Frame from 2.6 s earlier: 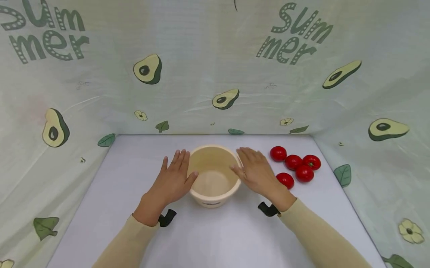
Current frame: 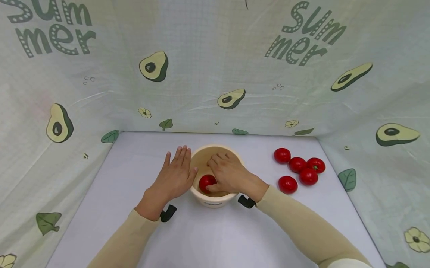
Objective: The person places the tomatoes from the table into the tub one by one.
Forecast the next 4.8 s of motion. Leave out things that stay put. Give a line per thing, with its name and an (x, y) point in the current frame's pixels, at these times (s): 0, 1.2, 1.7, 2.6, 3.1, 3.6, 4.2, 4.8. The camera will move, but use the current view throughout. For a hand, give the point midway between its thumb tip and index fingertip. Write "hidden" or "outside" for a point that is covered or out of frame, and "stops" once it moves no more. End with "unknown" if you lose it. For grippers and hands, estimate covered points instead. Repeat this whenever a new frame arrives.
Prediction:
red tomato: (208, 183) (220, 191) stops
red tomato: (288, 185) (287, 184) (287, 182) (240, 146) (211, 168) (212, 169) (201, 188) (201, 188)
right hand: (208, 179) (293, 187) (293, 187) (245, 148) (213, 170) (214, 170) (229, 149) (287, 154)

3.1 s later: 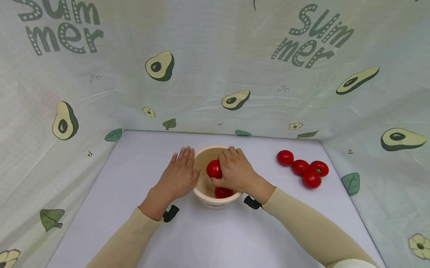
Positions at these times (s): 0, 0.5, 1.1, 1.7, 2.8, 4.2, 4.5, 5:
red tomato: (215, 169) (216, 169) (205, 188) stops
red tomato: (285, 158) (285, 158) (285, 158) (284, 157) (264, 144) (223, 177) stops
right hand: (217, 170) (218, 171) (233, 150) (290, 156) (266, 145) (220, 173) (222, 168) (262, 154)

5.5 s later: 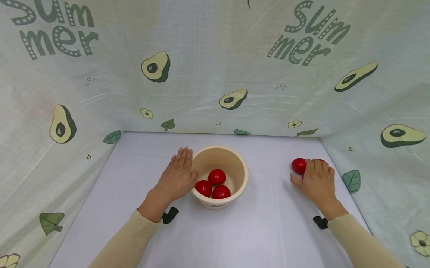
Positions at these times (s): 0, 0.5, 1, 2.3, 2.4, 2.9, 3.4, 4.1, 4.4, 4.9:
red tomato: (311, 177) (310, 177) (303, 178) (218, 164) (218, 165) (210, 171) stops
right hand: (305, 171) (317, 181) (310, 182) (220, 164) (219, 166) (219, 165) (220, 163) (267, 148) (290, 156) (306, 168)

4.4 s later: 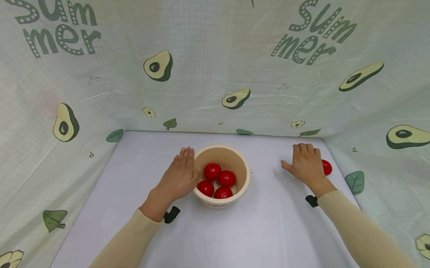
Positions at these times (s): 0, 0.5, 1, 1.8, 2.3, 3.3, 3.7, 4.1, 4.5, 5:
red tomato: (303, 166) (302, 165) (297, 163) (256, 145) (229, 161) (232, 185) stops
red tomato: (325, 167) (325, 167) (325, 167) (325, 167) (325, 167) (325, 167) (325, 167) (325, 167) (325, 167) (309, 179)
right hand: (293, 156) (309, 169) (304, 166) (262, 146) (234, 163) (235, 161) (266, 154) (296, 165) (314, 179) (312, 178)

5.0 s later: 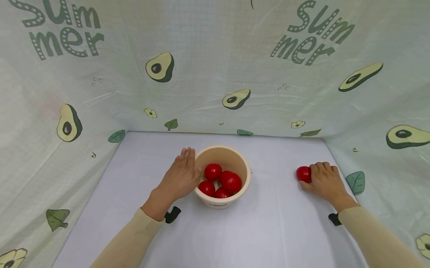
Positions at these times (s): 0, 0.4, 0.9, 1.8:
red tomato: (305, 174) (292, 167) (268, 151) (219, 170)
right hand: (312, 178) (299, 170) (274, 153) (223, 171)

